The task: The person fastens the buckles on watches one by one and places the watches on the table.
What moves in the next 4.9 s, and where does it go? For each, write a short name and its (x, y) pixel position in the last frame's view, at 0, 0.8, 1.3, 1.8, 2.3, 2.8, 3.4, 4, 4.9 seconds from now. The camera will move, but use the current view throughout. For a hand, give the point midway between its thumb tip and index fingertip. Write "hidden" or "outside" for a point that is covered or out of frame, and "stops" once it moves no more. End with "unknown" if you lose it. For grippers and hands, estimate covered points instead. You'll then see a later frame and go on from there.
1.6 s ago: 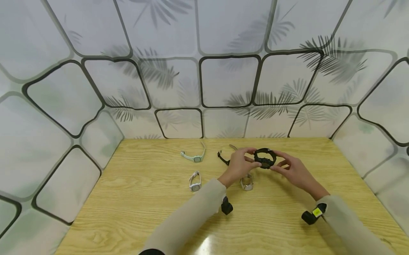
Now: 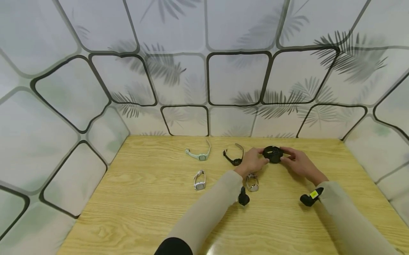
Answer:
left hand: (266, 153) (265, 152) (260, 148) (248, 147) (238, 148) (229, 149) (228, 151) (231, 155) (233, 158)
right hand: (280, 152) (282, 151) (285, 145) (280, 146) (269, 148) (248, 148) (241, 151) (239, 154) (239, 156)

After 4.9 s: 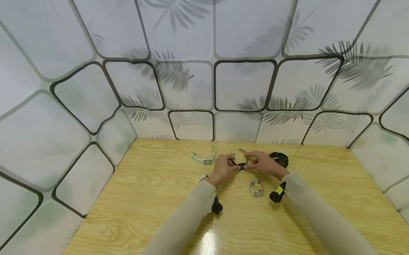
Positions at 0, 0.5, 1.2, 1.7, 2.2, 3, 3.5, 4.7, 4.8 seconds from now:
slim black strap watch: (240, 162) (241, 162) (244, 164) (246, 162) (249, 161) (247, 165) (249, 167) stops
left hand: (237, 162) (238, 161) (239, 161) (238, 157) (240, 156) (236, 158) (236, 154) stops
right hand: (244, 160) (244, 161) (245, 159) (246, 158) (248, 153) (250, 150) (249, 153) (246, 158) (246, 158)

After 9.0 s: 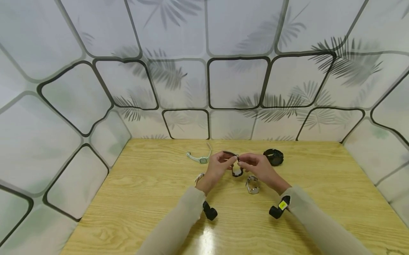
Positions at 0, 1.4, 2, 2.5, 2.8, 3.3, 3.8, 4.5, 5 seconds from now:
right hand: (238, 161) (233, 153) (236, 150) (239, 149) stops

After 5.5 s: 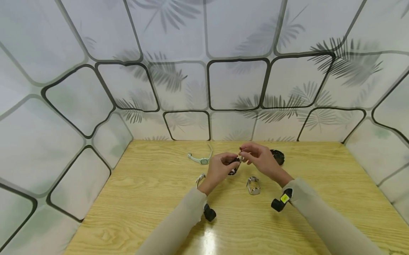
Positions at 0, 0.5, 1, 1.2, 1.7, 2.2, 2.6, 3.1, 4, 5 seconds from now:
right hand: (240, 152) (242, 152) (242, 155) (243, 157) (242, 161) (241, 162) (240, 159) (241, 158) (240, 159) (238, 160)

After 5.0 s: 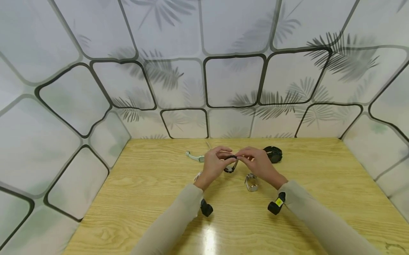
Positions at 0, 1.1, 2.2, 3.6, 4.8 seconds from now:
slim black strap watch: (231, 164) (231, 163) (231, 159) (235, 158) (235, 154)

